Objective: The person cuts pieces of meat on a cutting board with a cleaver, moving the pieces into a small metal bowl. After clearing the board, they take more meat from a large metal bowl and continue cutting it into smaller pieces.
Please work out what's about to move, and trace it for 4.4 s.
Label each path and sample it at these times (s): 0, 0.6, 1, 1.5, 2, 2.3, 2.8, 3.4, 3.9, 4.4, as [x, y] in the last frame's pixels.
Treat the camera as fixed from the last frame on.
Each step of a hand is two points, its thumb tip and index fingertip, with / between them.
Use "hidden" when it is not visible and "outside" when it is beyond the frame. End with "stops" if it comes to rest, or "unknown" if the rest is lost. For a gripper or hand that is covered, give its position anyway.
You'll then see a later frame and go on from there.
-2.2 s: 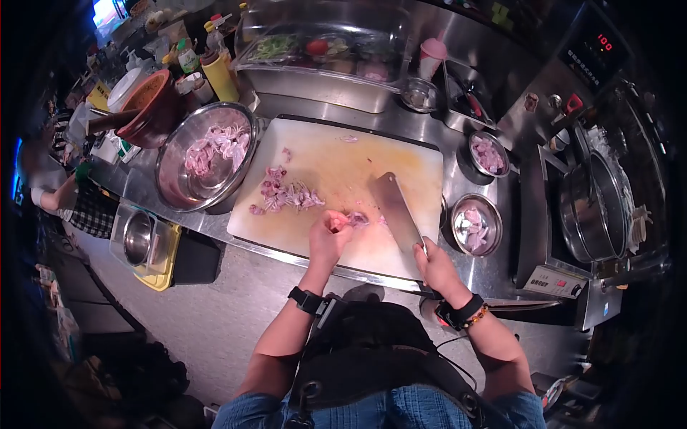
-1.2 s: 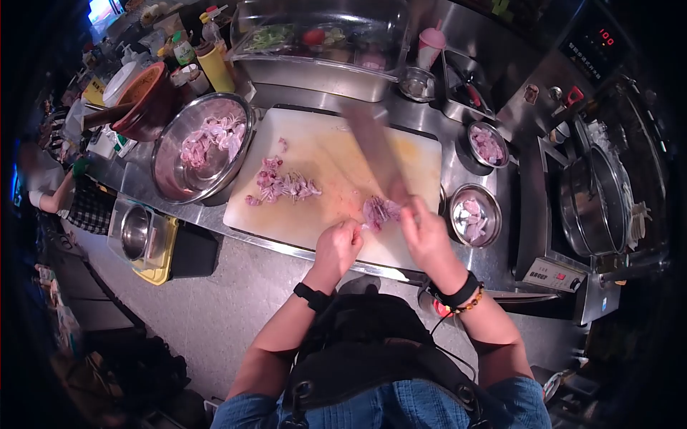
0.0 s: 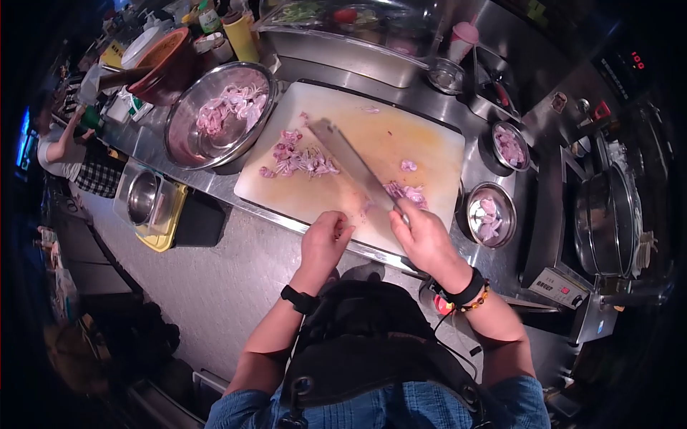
steel cleaver: [352, 164] [375, 217] [443, 205] [416, 225] [432, 185] [387, 190] [372, 187] [387, 205] [466, 226] [468, 224]
pink raw meat pieces: [406, 194] [406, 194] [413, 194] [389, 162] [393, 209] [389, 213] [388, 214] [414, 193] stops
left hand: [353, 230]/[342, 221] [347, 208]/[342, 202] [378, 188]/[380, 178] [367, 158]/[367, 156] [381, 209]/[374, 206] [362, 223]/[353, 213] [382, 226]/[377, 212] [382, 226]/[379, 218] [416, 194]/[422, 187] [421, 181]/[421, 177]
right hand: [390, 220]/[394, 212] [406, 249]/[409, 244] [454, 252]/[454, 254] [438, 269]/[436, 265] [446, 230]/[445, 226] [413, 225]/[417, 220] [396, 225]/[401, 216] [414, 246]/[415, 236] [465, 272]/[464, 273] [470, 272]/[467, 272]

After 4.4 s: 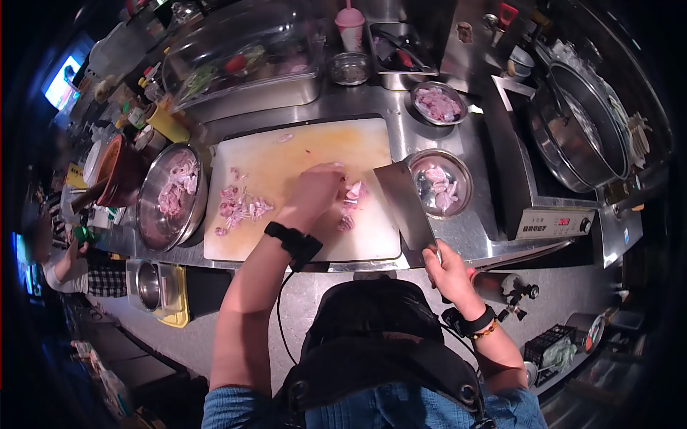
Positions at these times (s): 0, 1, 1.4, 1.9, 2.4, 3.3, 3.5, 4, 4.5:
steel cleaver: [405, 205] [289, 218] [303, 238] [318, 236] [390, 202] [350, 210] [376, 201] [471, 184] [363, 198]
pink raw meat pieces: [352, 194] [352, 194] [352, 194] [352, 194] [352, 194] [335, 202] [356, 189] [436, 186] [436, 186]
left hand: [340, 185]/[340, 181] [304, 249]/[299, 248] [306, 250]/[301, 250] [285, 246]/[281, 243] [329, 206]/[321, 179] [344, 224]/[328, 191] [366, 211]/[350, 178] [404, 205]/[407, 179] [321, 256]/[307, 226]
right hand: [425, 252]/[426, 252] [332, 245]/[335, 236] [341, 257]/[344, 248] [355, 257]/[358, 247] [410, 241]/[409, 249] [369, 242]/[369, 248] [392, 238]/[393, 244] [464, 234]/[468, 225] [383, 231]/[384, 240]

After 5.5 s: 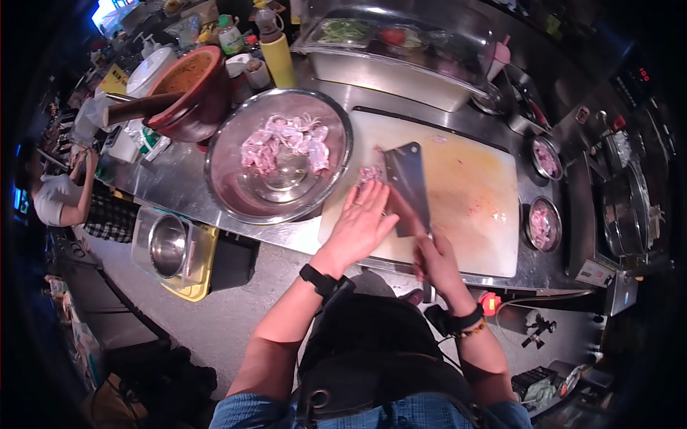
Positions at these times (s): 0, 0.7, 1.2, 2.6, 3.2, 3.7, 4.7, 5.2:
steel cleaver: [408, 190] [433, 206] [429, 205] [510, 191] [493, 174] [504, 151] [550, 210] [517, 224]
pale raw meat chunk: [311, 145] [313, 140] [295, 111] [483, 208] [476, 208] [475, 209] [464, 218] [464, 218]
left hand: [391, 219]/[385, 189] [310, 154]/[323, 147] [279, 113]/[283, 98] [472, 224]/[468, 209] [469, 224]/[464, 216] [467, 226]/[461, 217] [494, 203]/[494, 201] [435, 211]/[429, 198]
right hand: [419, 233]/[415, 237] [435, 250]/[441, 243] [437, 250]/[441, 244] [523, 233]/[517, 228] [510, 212]/[508, 206] [513, 203]/[509, 197] [548, 249]/[543, 250] [525, 265]/[521, 267]

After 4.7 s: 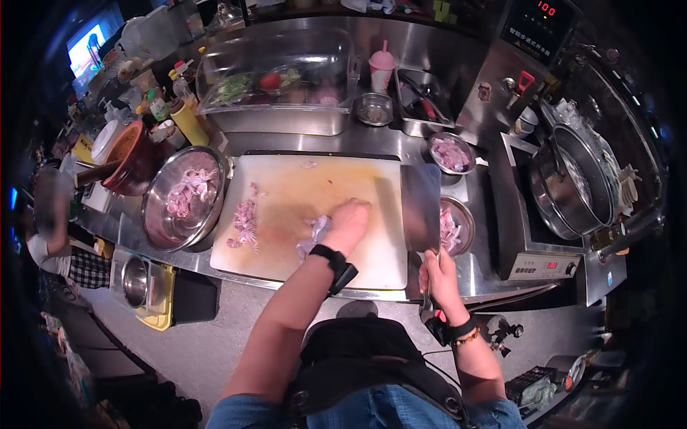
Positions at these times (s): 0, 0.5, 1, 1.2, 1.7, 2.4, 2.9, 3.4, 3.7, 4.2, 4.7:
steel cleaver: [421, 208] [381, 232] [321, 225] [354, 208] [317, 213] [331, 219] [379, 207] [387, 229] [331, 186] [302, 147] [317, 197]
pale raw meat chunk: [317, 234] [317, 234] [322, 228] [334, 218] [333, 218] [336, 216] [350, 198] [354, 196] [358, 196] [346, 196] [353, 197]
long strip of raw meat: hidden hidden hidden hidden [321, 240] [313, 243] [315, 215] [318, 232] [313, 236] [304, 240] [293, 243]
left hand: [361, 214]/[363, 213] [284, 231]/[279, 220] [321, 258]/[319, 253] [324, 253]/[325, 251] [317, 274]/[317, 271] [306, 270]/[308, 267] [302, 221]/[305, 213] [296, 263]/[300, 260] [284, 270]/[289, 268] [273, 267]/[280, 267] [264, 267]/[270, 267]
right hand: [426, 252]/[422, 255] [399, 273]/[398, 277] [359, 246]/[360, 240] [380, 235]/[383, 228] [349, 238]/[351, 229] [359, 244]/[363, 238] [391, 251]/[390, 246] [405, 270]/[400, 260] [362, 226]/[363, 221] [329, 195]/[332, 190] [343, 221]/[347, 220]

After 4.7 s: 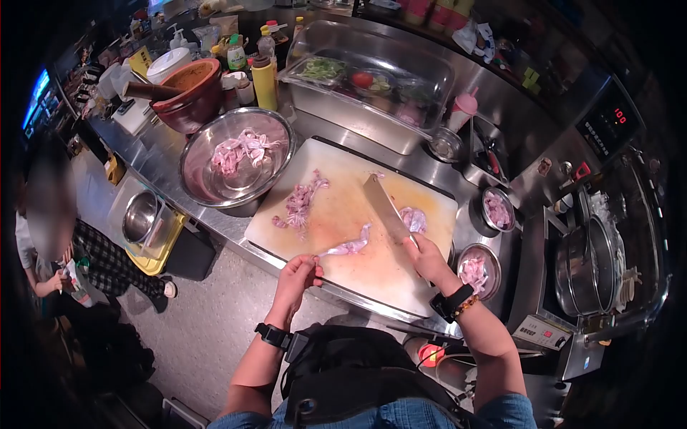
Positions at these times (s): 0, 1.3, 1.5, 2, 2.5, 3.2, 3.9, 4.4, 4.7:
steel cleaver: [386, 209] [386, 255] [392, 265] [415, 258] [381, 253] [396, 275] [430, 245] [395, 227] [385, 242]
long strip of raw meat: [350, 245] [374, 270] [374, 279] [373, 271] [370, 272] [375, 277] [400, 258] [383, 261] [378, 267]
left hand: [312, 258]/[317, 260] [341, 285]/[347, 290] [341, 299]/[345, 305] [341, 288]/[342, 291] [340, 284]/[339, 285] [339, 278]/[341, 281] [374, 282]/[377, 283] [357, 281]/[358, 283] [353, 285]/[355, 284]
right hand: [404, 240]/[404, 240] [413, 288]/[411, 288] [417, 302]/[416, 301] [433, 292]/[435, 286] [408, 284]/[409, 277] [419, 307]/[421, 299] [442, 289]/[438, 286] [423, 272]/[423, 261] [406, 278]/[408, 267]

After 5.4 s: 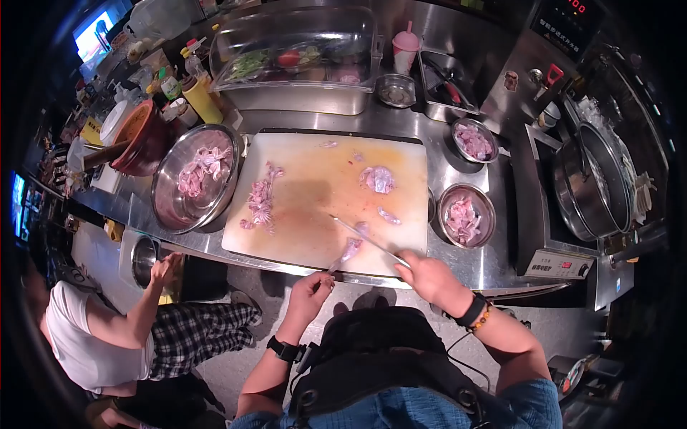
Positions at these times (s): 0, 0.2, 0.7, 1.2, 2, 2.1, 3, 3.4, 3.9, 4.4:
steel cleaver: [366, 239] [386, 232] [389, 208] [343, 192] [380, 227] [384, 219] [330, 232] [375, 226] [419, 233] [477, 247]
long strip of raw meat: [351, 249] [343, 255] [367, 226] [350, 232] [325, 217] [353, 222] [377, 223] [377, 223] [389, 222] [467, 212]
left hand: [331, 281]/[333, 284] [319, 274]/[324, 280] [354, 256]/[358, 256] [343, 262]/[342, 257] [328, 247]/[330, 242] [344, 249]/[347, 243] [346, 262]/[344, 258] [296, 227]/[292, 218] [385, 238]/[378, 202] [462, 229]/[458, 198]
right hand: [397, 267]/[402, 256] [414, 264]/[417, 259] [418, 251]/[416, 244] [384, 237]/[384, 226] [407, 264]/[412, 268] [408, 255]/[412, 268] [362, 261]/[367, 252] [400, 266]/[404, 268] [437, 265]/[434, 277] [485, 281]/[480, 291]

